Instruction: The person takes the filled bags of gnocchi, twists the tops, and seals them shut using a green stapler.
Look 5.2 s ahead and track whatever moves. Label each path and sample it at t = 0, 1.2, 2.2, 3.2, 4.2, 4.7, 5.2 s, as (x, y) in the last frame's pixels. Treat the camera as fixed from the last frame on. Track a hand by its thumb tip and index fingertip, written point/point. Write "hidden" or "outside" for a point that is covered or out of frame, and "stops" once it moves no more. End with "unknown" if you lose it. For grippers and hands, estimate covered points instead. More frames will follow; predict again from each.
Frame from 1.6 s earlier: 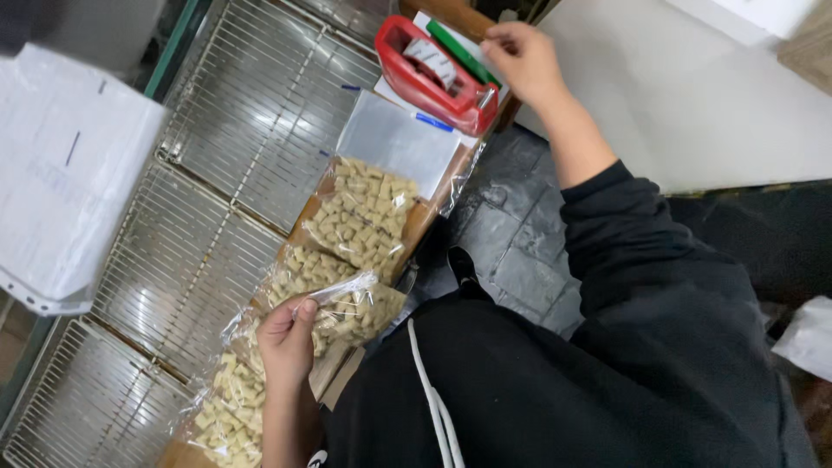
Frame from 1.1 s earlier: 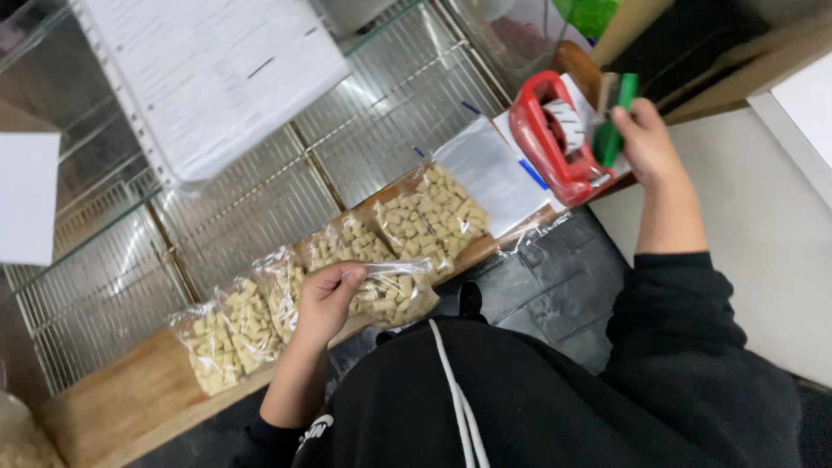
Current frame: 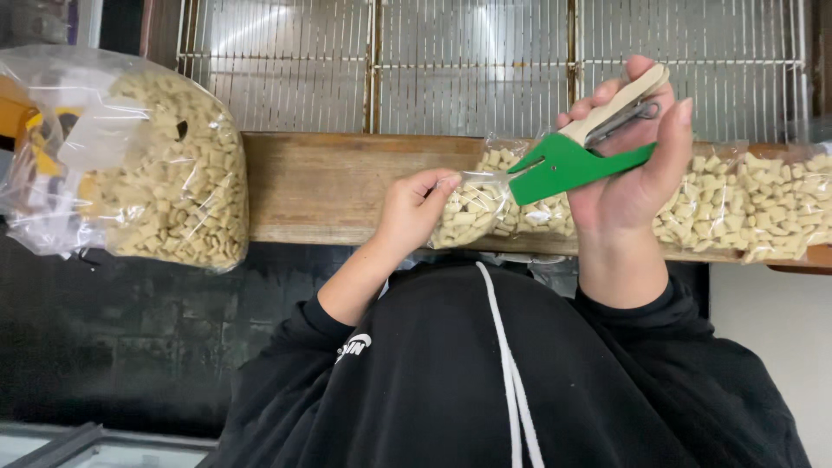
green stapler: (581, 151) (580, 217) (516, 226) (608, 183) (553, 220) (611, 262) (605, 266)
small clear bag of gnocchi: (471, 211) (468, 225) (480, 235) (427, 237) (318, 206) (317, 216) (317, 216)
small clear bag of gnocchi: (501, 161) (501, 161) (501, 161) (501, 161) (501, 161) (524, 193) (528, 190)
left hand: (454, 181)/(460, 178) (452, 202)/(457, 203) (463, 229)/(467, 220) (408, 201)/(415, 211) (367, 207)/(348, 185) (527, 162)/(504, 164) (503, 163)/(503, 168)
right hand: (685, 106)/(632, 70) (681, 176)/(619, 143) (597, 210)/(555, 176) (688, 164)/(648, 125) (601, 168)/(568, 166) (681, 223)/(643, 208) (671, 226)/(635, 212)

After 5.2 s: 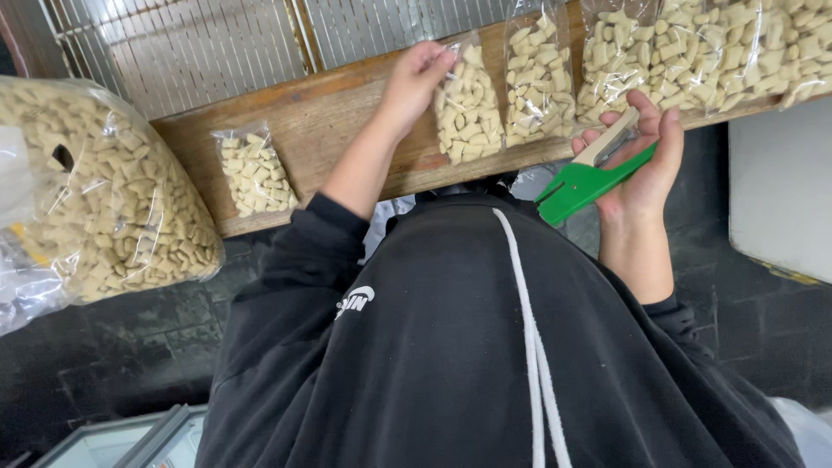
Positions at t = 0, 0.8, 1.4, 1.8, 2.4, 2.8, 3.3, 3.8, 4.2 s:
green stapler: (591, 173) (419, 93) (394, 107) stops
small clear bag of gnocchi: (468, 104) (305, 179) (323, 178) (317, 189) (326, 199) (325, 206) (344, 174) (331, 181) (332, 179)
left hand: (452, 56)/(455, 63) (331, 152)/(336, 152) (359, 159)/(344, 134) (356, 151)/(344, 155) (343, 160)/(318, 156) (346, 152)/(324, 174) (353, 130)/(363, 128) (335, 132)/(341, 118) (355, 140)/(350, 119)
right hand: (674, 111)/(629, 94) (412, 84)/(435, 50) (385, 118)/(374, 118) (391, 161)/(372, 143) (399, 124)/(415, 111) (400, 166)/(371, 55) (399, 102)/(388, 98) (394, 126)/(383, 96) (394, 108)/(390, 102)

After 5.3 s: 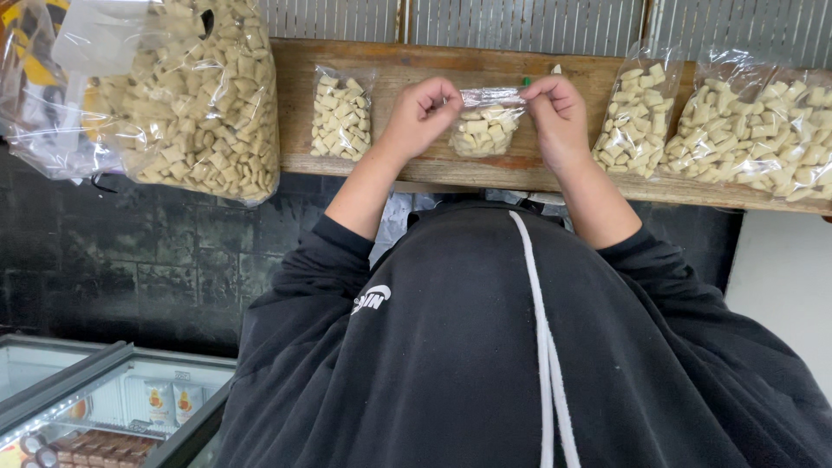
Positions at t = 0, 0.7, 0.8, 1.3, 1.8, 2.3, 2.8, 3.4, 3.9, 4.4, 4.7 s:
left hand: (459, 101)/(458, 111) (465, 100)/(452, 106) (464, 100)/(451, 103) (459, 99)/(467, 89) (452, 101)/(461, 108) (504, 108)/(505, 89) (496, 97)/(502, 94) (494, 98)/(496, 94) (486, 99)/(495, 80) (492, 95)/(487, 96) (489, 91)/(485, 101)
right hand: (532, 98)/(525, 95) (509, 101)/(510, 84) (512, 95)/(510, 87) (518, 88)/(515, 82) (524, 97)/(514, 102) (522, 97)/(511, 100) (507, 96)/(500, 80) (513, 92)/(503, 98) (518, 93)/(507, 92) (519, 91)/(507, 94) (496, 98)/(503, 60)

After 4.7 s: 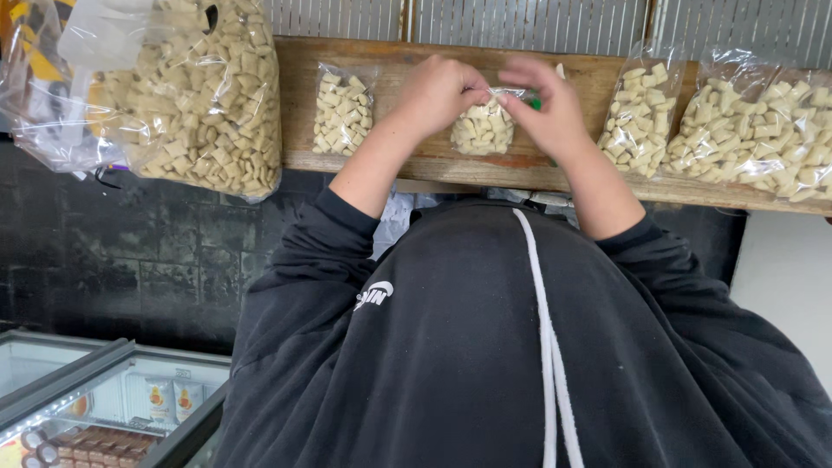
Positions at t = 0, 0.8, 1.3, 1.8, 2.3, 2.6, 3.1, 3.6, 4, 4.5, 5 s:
left hand: (492, 91)/(487, 101) (494, 96)/(486, 105) (482, 99)/(479, 105) (481, 100)/(478, 108) (471, 93)/(476, 103) (468, 95)/(482, 82) (456, 94)/(469, 101) (477, 91)/(464, 95) (472, 89)/(473, 56) (457, 89)/(471, 88) (462, 97)/(462, 98)
right hand: (499, 98)/(506, 61) (503, 93)/(504, 93) (571, 67)/(575, 56) (505, 109)/(511, 69) (514, 109)/(512, 84) (522, 89)/(517, 80) (532, 90)/(525, 90) (519, 88)/(532, 85) (521, 89)/(520, 81) (531, 88)/(519, 87) (525, 95)/(515, 99)

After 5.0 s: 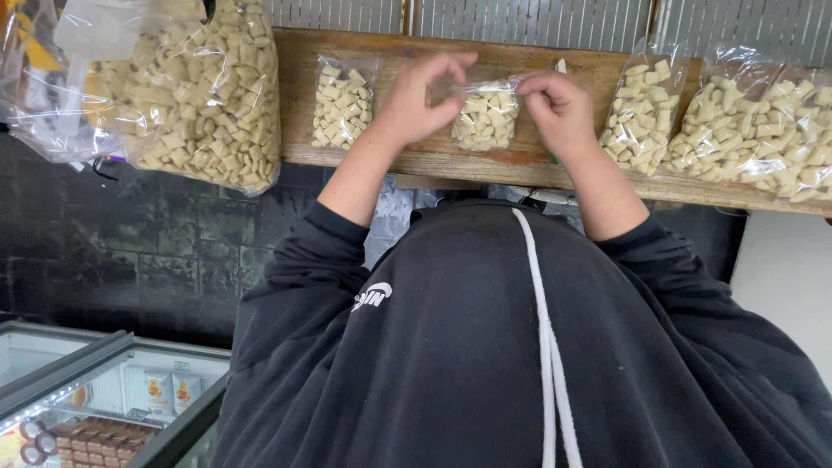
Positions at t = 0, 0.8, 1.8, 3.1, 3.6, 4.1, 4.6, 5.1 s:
green stapler: (551, 104) (551, 104) (567, 111) (396, 69) (405, 62) (391, 56) (578, 55) (606, 147)
small clear bag of gnocchi: (486, 116) (485, 120) (487, 112) (479, 123) (480, 123) (478, 124) (479, 116) (415, 119)
left hand: (462, 89)/(462, 90) (500, 90)/(496, 95) (469, 84)/(472, 89) (473, 94)/(477, 94) (478, 98)/(480, 98) (478, 99)/(479, 110) (464, 92)/(466, 102) (409, 72)/(405, 80)
right hand: (526, 88)/(516, 92) (493, 98)/(504, 56) (560, 65)/(576, 56) (535, 32)/(537, 7) (541, 17)/(538, 19) (534, 4)/(527, 25) (727, 22)/outside (708, 118)/(663, 145)

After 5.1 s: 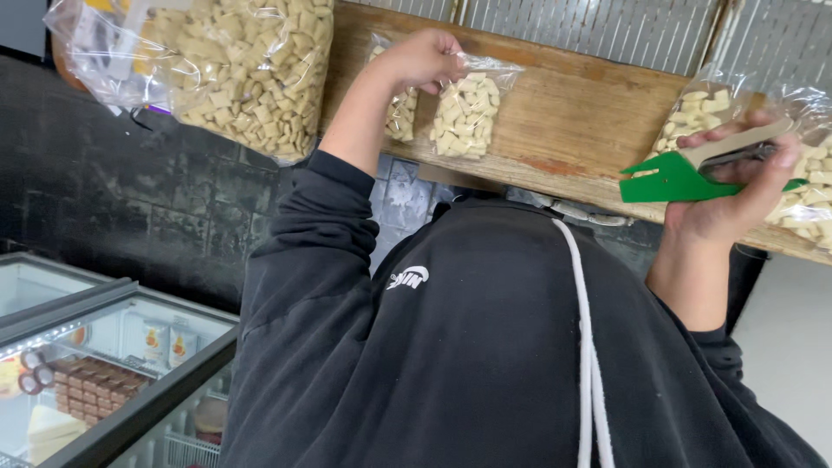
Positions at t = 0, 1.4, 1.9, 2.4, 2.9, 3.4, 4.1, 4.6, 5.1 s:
green stapler: (695, 173) (672, 183) (660, 177) (674, 140) (552, 50) (539, 54) (676, 71) (668, 193) (603, 153)
small clear bag of gnocchi: (465, 112) (441, 96) (455, 105) (465, 98) (485, 108) (488, 109) (471, 94) (451, 94) (448, 73)
left hand: (468, 63)/(462, 71) (527, 109)/(515, 101) (492, 72)/(479, 55) (493, 60)/(485, 65) (498, 68)/(494, 81) (504, 71)/(504, 81) (488, 55)/(482, 58) (490, 1)/outside (499, 110)/(496, 90)
right hand: (784, 156)/(725, 177) (743, 167)/(704, 161) (723, 156)/(695, 131) (766, 118)/(732, 84) (608, 14)/outside (584, 6)/(569, 8) (800, 47)/outside (751, 178)/(724, 146) (577, 150)/(588, 129)

